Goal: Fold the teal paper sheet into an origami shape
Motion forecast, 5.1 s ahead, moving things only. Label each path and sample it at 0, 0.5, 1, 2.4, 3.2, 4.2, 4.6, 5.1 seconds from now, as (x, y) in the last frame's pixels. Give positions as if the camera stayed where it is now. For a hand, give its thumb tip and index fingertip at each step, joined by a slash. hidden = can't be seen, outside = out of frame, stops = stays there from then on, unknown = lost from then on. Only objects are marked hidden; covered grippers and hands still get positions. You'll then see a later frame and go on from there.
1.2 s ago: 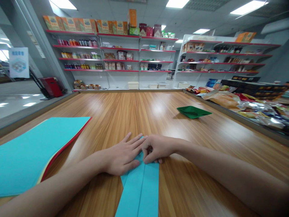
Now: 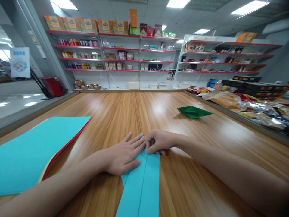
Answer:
folded teal paper sheet: (143, 171) (143, 170) (143, 170) hidden (140, 153) (138, 153) (137, 149) (136, 144)
right hand: (150, 154)/(151, 153) (150, 151)/(151, 150) (149, 150)/(150, 149) (152, 128)/(155, 128) (143, 147)/(145, 148) (147, 175)/(147, 177) (147, 198)/(148, 198) (140, 143)/(137, 139)

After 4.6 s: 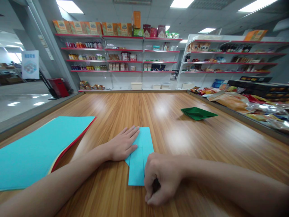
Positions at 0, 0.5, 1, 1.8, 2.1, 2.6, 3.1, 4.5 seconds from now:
folded teal paper sheet: (139, 150) (138, 145) stops
right hand: (150, 199)/(150, 199) (142, 144)/(140, 140) (142, 144)/(140, 142) (144, 150)/(142, 151) (146, 154)/(143, 154) (148, 158)/(149, 159) (151, 162)/(148, 163) (153, 162)/(154, 167)

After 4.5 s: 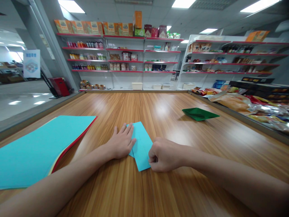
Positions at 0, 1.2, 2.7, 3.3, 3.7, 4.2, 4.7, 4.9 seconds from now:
folded teal paper sheet: (141, 145) (141, 162) (143, 166) (143, 173) (146, 173) (142, 177) stops
left hand: (137, 139)/(134, 128) (140, 153)/(144, 135) (145, 162)/(152, 140) (146, 165)/(154, 143) (146, 164)/(155, 143) (144, 171)/(157, 162) (143, 171)/(154, 164) (143, 170)/(154, 164)
right hand: (155, 163)/(157, 168) (147, 159)/(147, 161) (145, 215)/(143, 211) (150, 185)/(149, 186) (153, 164)/(154, 165) (149, 172)/(149, 174) (150, 171)/(151, 172) (150, 170)/(151, 171)

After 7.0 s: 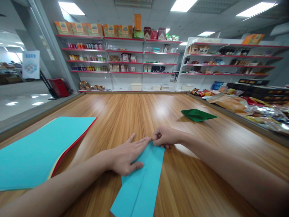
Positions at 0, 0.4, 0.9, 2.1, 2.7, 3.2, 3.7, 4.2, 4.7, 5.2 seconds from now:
folded teal paper sheet: (144, 173) (143, 171) (142, 169) (144, 169) (140, 171) (141, 170) (145, 167) (142, 147) stops
right hand: (158, 145)/(158, 145) (158, 139)/(160, 139) (147, 160)/(148, 162) (154, 139)/(156, 140) (148, 159)/(150, 159) (153, 148)/(153, 148) (156, 128)/(157, 130) (146, 147)/(145, 144) (148, 141)/(149, 140) (146, 143)/(149, 140)

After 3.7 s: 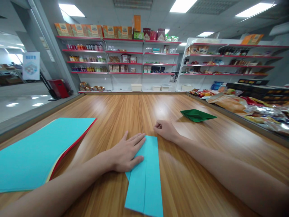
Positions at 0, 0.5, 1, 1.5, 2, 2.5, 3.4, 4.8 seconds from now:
folded teal paper sheet: (144, 168) (141, 148) (140, 144) (142, 146) (143, 156) (140, 156) (136, 146) (144, 145)
left hand: (144, 161)/(149, 140) (136, 139)/(132, 132) (145, 148)/(138, 143) (140, 145)/(138, 141) (145, 145)/(140, 146) (138, 139)/(134, 146) (131, 134)/(127, 141) (141, 133)/(140, 137)
right hand: (155, 129)/(156, 130) (145, 148)/(144, 145) (147, 142)/(148, 141) (145, 144)/(148, 141) (145, 140)/(148, 144) (142, 141)/(147, 148) (145, 137)/(145, 141) (146, 134)/(148, 138)

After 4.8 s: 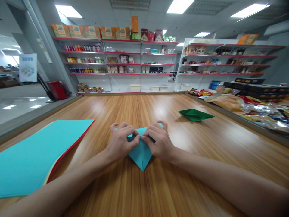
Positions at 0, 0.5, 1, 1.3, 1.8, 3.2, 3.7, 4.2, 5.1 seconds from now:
folded teal paper sheet: (141, 147) (141, 139) (143, 130) (144, 128) (143, 129) (141, 130) (139, 128) (130, 121) (149, 143)
left hand: (138, 135)/(137, 139) (130, 131)/(130, 135) (129, 129)/(130, 128) (139, 134)/(140, 135) (139, 134)/(139, 137) (138, 134)/(141, 132) (136, 135)/(137, 139) (123, 123)/(125, 128) (129, 135)/(134, 142)
right hand: (144, 136)/(146, 140) (149, 132)/(150, 136) (152, 130)/(151, 133) (148, 135)/(147, 138) (147, 134)/(146, 137) (145, 133)/(146, 135) (145, 134)/(143, 137) (152, 128)/(149, 128) (145, 164)/(135, 140)

